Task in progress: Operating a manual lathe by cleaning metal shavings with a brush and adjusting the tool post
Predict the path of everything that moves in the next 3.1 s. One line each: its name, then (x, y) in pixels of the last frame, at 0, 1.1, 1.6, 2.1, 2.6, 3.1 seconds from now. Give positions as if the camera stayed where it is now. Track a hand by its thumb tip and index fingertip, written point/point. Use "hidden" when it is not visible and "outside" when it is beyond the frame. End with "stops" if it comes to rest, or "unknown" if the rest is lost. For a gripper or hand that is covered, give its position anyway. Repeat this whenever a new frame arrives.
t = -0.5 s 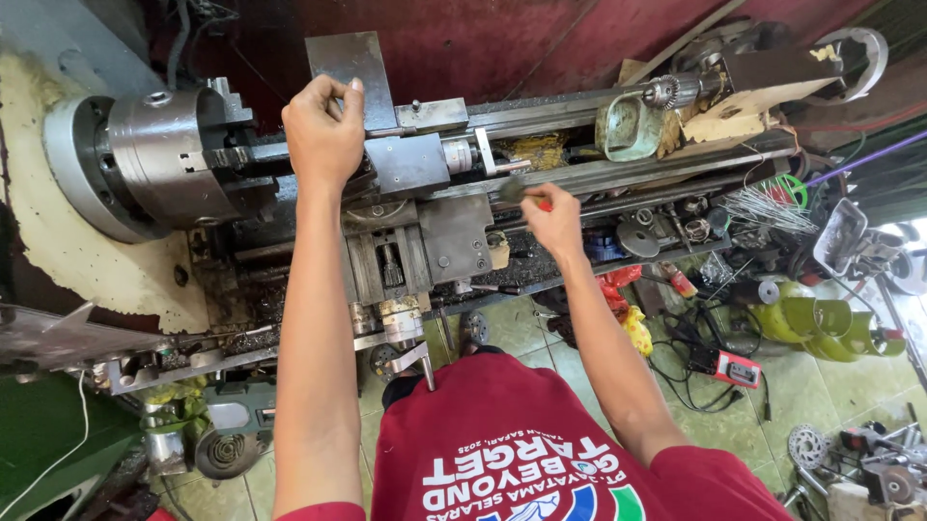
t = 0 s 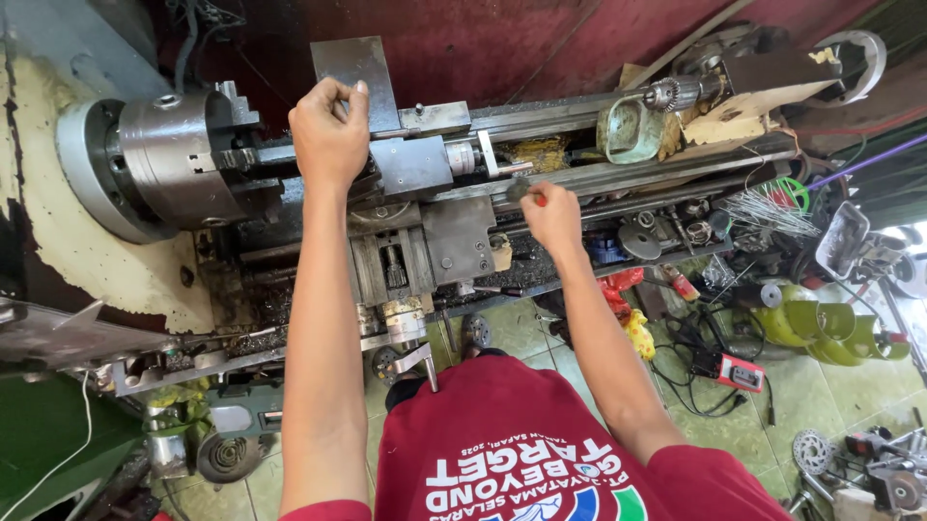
small red-handled brush: (527, 194) (535, 217) (527, 224) (515, 229) (536, 217) (517, 226)
right hand: (528, 203)/(526, 196) (535, 225)/(530, 219) (527, 233)/(520, 228) (514, 236)/(509, 228) (536, 224)/(534, 215) (515, 233)/(509, 221)

